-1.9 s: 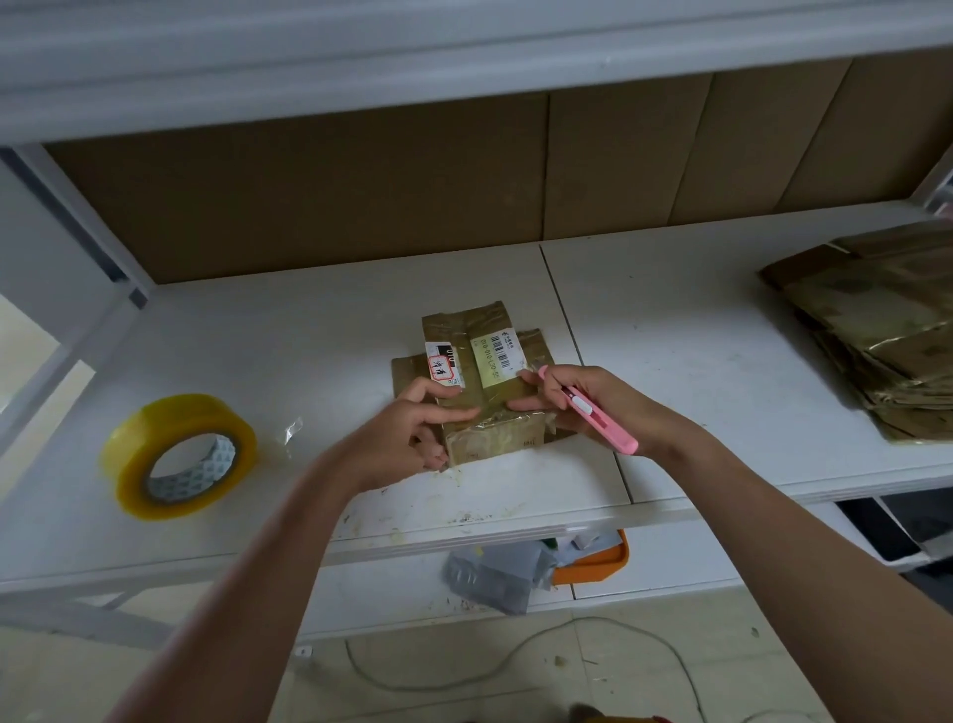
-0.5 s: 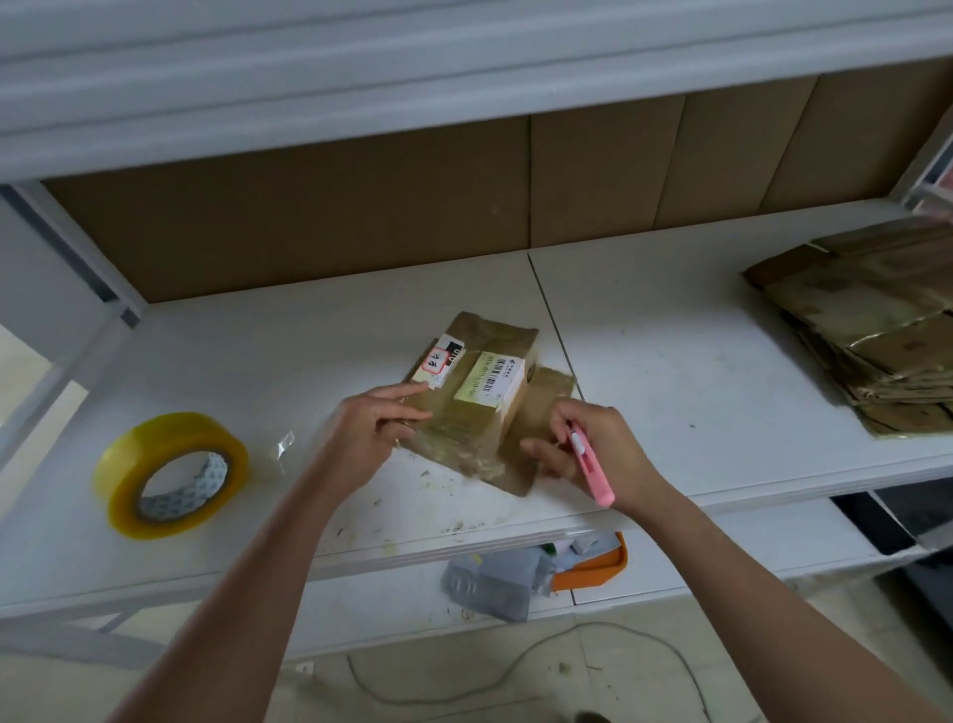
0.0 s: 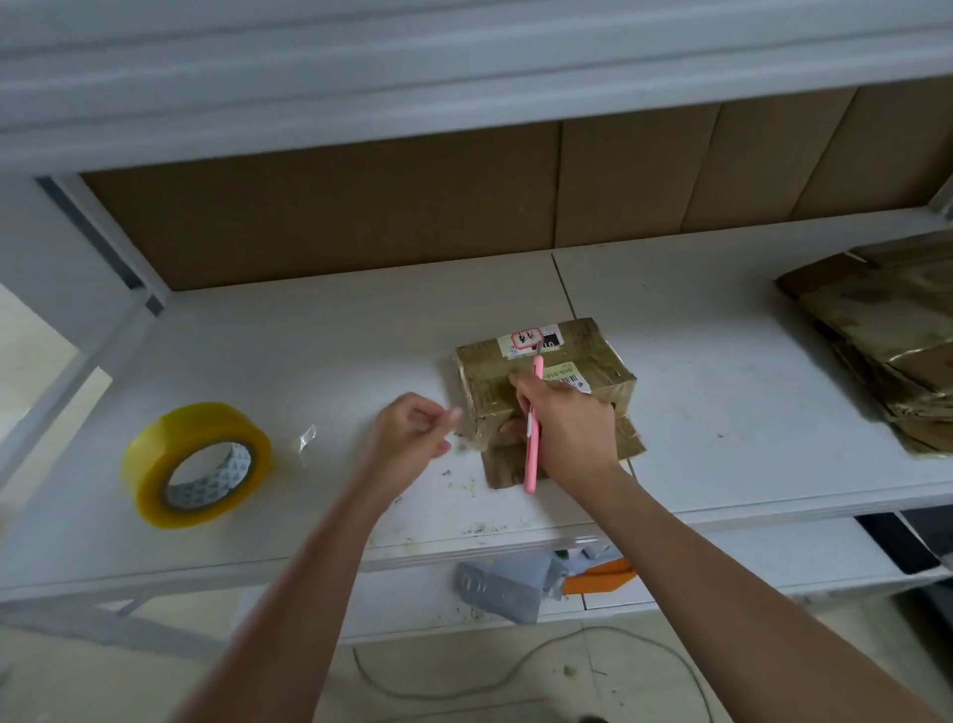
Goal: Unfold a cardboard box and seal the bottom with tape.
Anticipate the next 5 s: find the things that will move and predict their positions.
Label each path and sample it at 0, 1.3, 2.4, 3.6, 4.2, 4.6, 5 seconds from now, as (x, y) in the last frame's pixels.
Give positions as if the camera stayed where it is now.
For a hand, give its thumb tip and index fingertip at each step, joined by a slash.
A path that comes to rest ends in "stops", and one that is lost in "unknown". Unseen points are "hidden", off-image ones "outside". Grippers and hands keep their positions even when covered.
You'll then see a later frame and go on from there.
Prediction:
small cardboard box: (545, 385) (544, 383) (478, 384) (481, 400) (503, 429) (539, 447) (559, 438)
pink utility knife: (533, 420) (536, 421) (550, 469) (562, 447) (519, 366) (599, 381) (644, 372)
left hand: (455, 414)/(442, 417) (464, 431)/(483, 383) (481, 446)/(465, 387) (483, 460)/(475, 418) (480, 424)/(476, 374) (491, 417)/(480, 390) (481, 440)/(465, 431)
right hand: (521, 421)/(532, 413) (493, 416)/(521, 395) (542, 484)/(541, 460) (516, 438)/(552, 430) (508, 373)/(512, 354) (592, 369)/(594, 378) (599, 374)/(623, 374)

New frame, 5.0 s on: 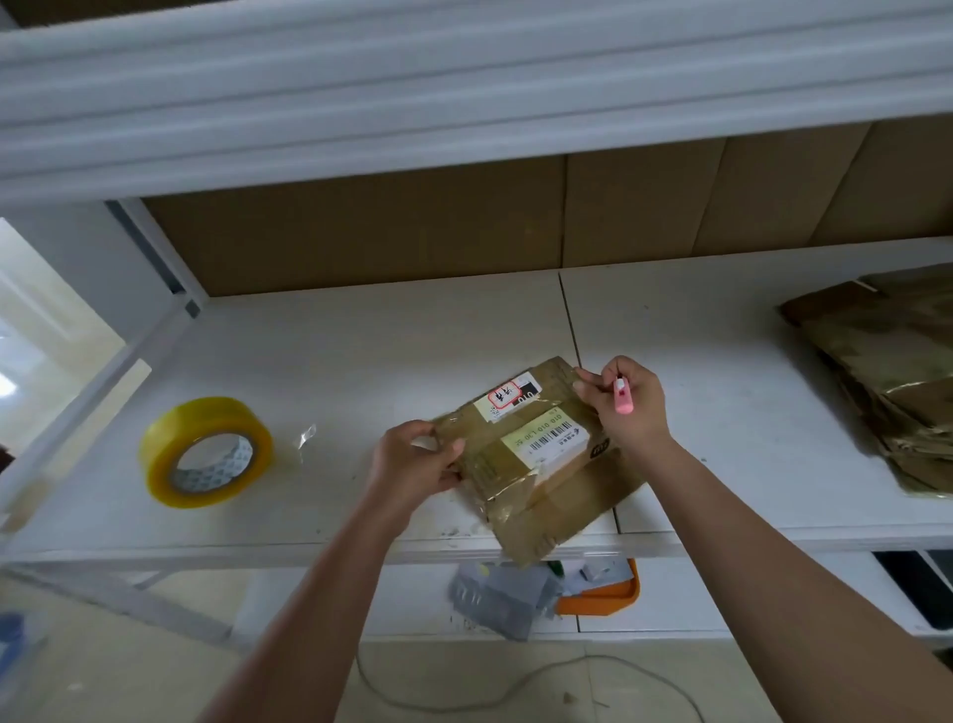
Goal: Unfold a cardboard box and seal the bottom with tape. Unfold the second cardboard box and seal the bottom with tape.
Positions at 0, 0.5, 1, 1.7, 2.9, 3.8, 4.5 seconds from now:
small cardboard box: (536, 450) (524, 421) (527, 424) (528, 423) (521, 345) (482, 365) (265, 307)
pink utility knife: (622, 391) (661, 375) (697, 390) (700, 411) (667, 373) (537, 410) (280, 322)
left hand: (460, 447)/(448, 438) (443, 414)/(434, 385) (445, 410)/(440, 375) (453, 417)/(449, 376) (468, 392)/(439, 353) (427, 386)/(438, 397) (179, 326)/(201, 314)
right hand: (580, 391)/(600, 392) (600, 378)/(634, 371) (621, 402)/(656, 385) (639, 378)/(681, 401) (625, 380)/(656, 358) (524, 421)/(534, 392) (278, 310)/(276, 304)

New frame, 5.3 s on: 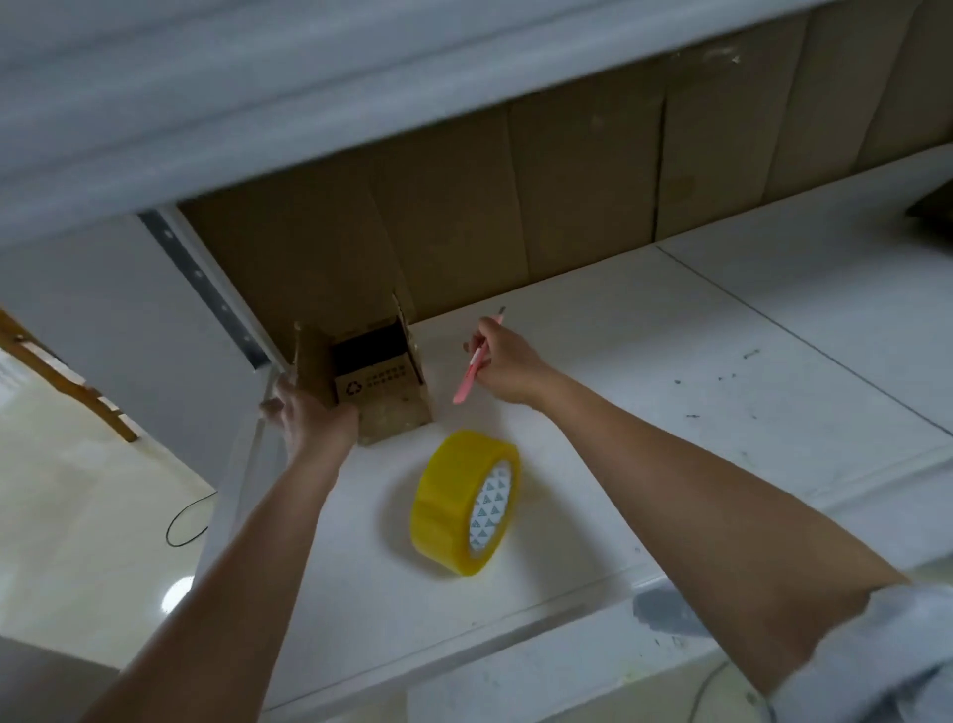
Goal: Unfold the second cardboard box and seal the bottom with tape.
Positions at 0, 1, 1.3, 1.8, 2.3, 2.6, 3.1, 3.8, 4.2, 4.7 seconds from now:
larger cardboard box with white label: (935, 206) (935, 206) (935, 206) outside (894, 248) (832, 293) (768, 281) (738, 317) (723, 324) (751, 328)
pink utility knife: (474, 367) (652, 436) stops
left hand: (334, 421)/(288, 377) (893, 345)/(847, 276) outside outside outside outside outside (875, 237)/(845, 246) (850, 249)/(757, 197) (892, 235)/(837, 194)
right hand: (479, 363)/(474, 351) outside outside outside outside outside outside outside (943, 208)/(932, 120) outside

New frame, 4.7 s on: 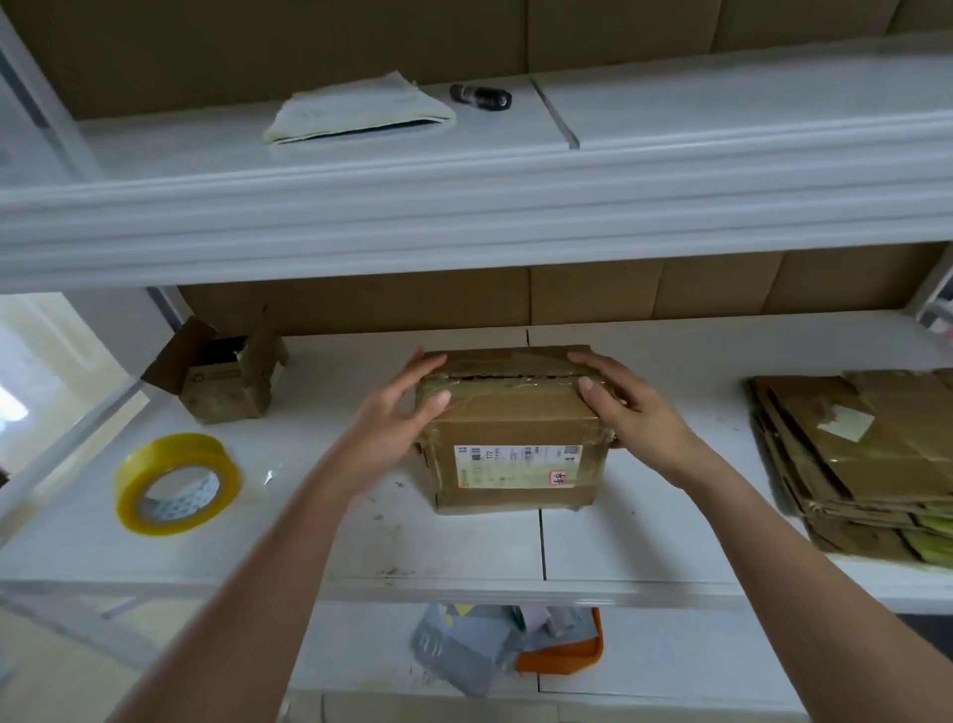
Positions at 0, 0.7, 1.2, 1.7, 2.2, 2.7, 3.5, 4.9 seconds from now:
larger cardboard box with white label: (515, 429) (516, 431) (511, 457) (510, 469) (510, 468) (513, 478) stops
yellow tape roll: (177, 483) (177, 483) (177, 483) (177, 483) (177, 483) (177, 483) (156, 490) (106, 469)
left hand: (453, 395)/(452, 350) (448, 393)/(461, 359) (445, 416)/(456, 378) (433, 431)/(447, 403) (444, 428)/(446, 400) (343, 402)/(352, 382) (162, 485)/(164, 442) (113, 480)/(102, 429)
right hand: (579, 378)/(568, 353) (588, 374)/(573, 352) (570, 396)/(563, 370) (576, 408)/(565, 392) (563, 423)/(568, 390) (464, 381)/(446, 354) (256, 478)/(238, 471) (271, 467)/(246, 477)

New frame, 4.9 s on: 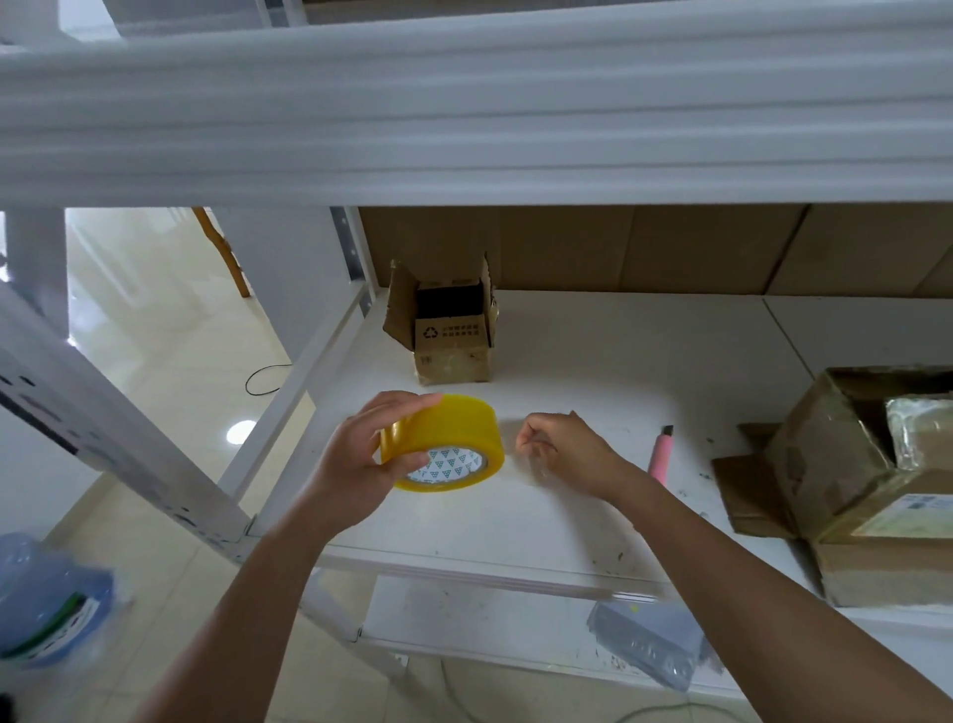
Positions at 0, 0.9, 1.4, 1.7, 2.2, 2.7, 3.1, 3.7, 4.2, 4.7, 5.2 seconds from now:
larger cardboard box with white label: (879, 477) (879, 477) (879, 477) (879, 477) (879, 477) (879, 477) (879, 477) (879, 477) outside (940, 491) (933, 492)
yellow tape roll: (444, 443) (852, 328) outside outside outside outside outside outside outside outside outside
left hand: (426, 454)/(434, 394) (784, 325)/(838, 226) outside outside (880, 435)/(883, 351) outside outside outside outside (914, 401)/(935, 330) (863, 393)/(838, 311)
right hand: (551, 445)/(525, 454) outside outside outside outside outside outside outside outside outside (947, 487)/outside

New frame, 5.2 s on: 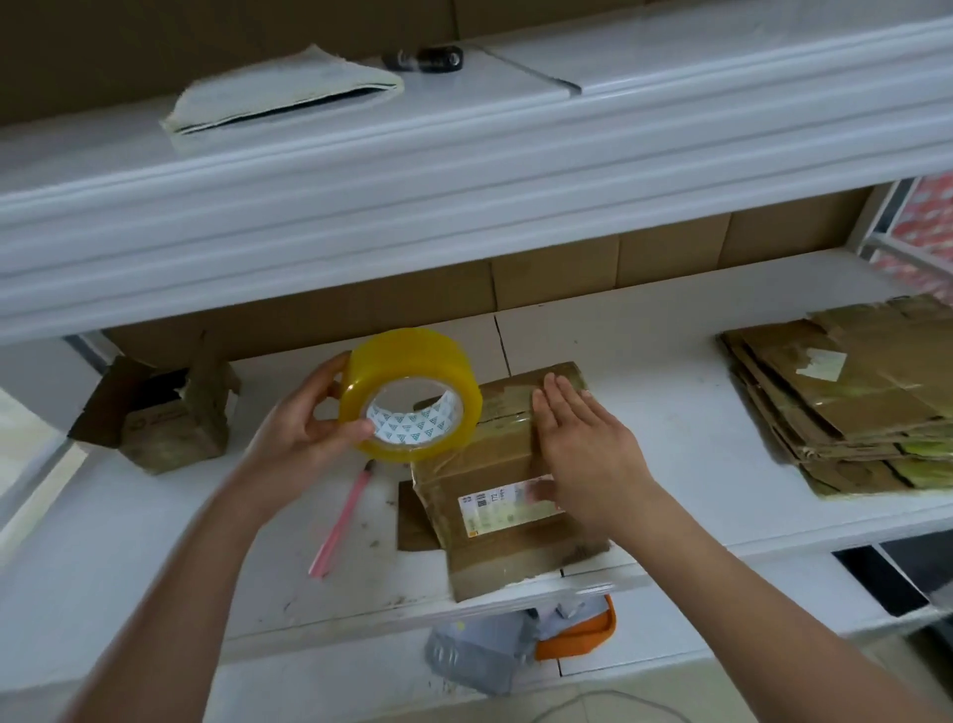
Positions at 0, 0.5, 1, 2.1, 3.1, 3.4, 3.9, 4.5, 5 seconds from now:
larger cardboard box with white label: (503, 480) (504, 476) (500, 467) (506, 420) (481, 406) (473, 408) (463, 413) stops
yellow tape roll: (410, 395) (379, 401) (339, 429) (414, 514) (436, 524) (436, 524) (436, 524) (433, 548) (435, 548)
pink utility knife: (341, 520) (341, 520) (341, 520) (341, 520) (346, 483) (350, 485) (450, 441) (508, 408) (512, 418)
left hand: (372, 423)/(360, 354) (343, 426)/(339, 355) (308, 451)/(304, 379) (418, 527)/(417, 493) (357, 467)/(345, 487) (339, 508)/(343, 528) (421, 430)/(431, 437) (458, 465)/(454, 464) (457, 460)/(458, 468)
right hand: (510, 473)/(529, 370) (478, 483)/(504, 368) (454, 488)/(474, 374) (474, 459)/(454, 387) (448, 438)/(449, 376) (450, 422)/(450, 376) (448, 437)/(442, 409) (487, 396)/(490, 387) (468, 416)/(459, 403)

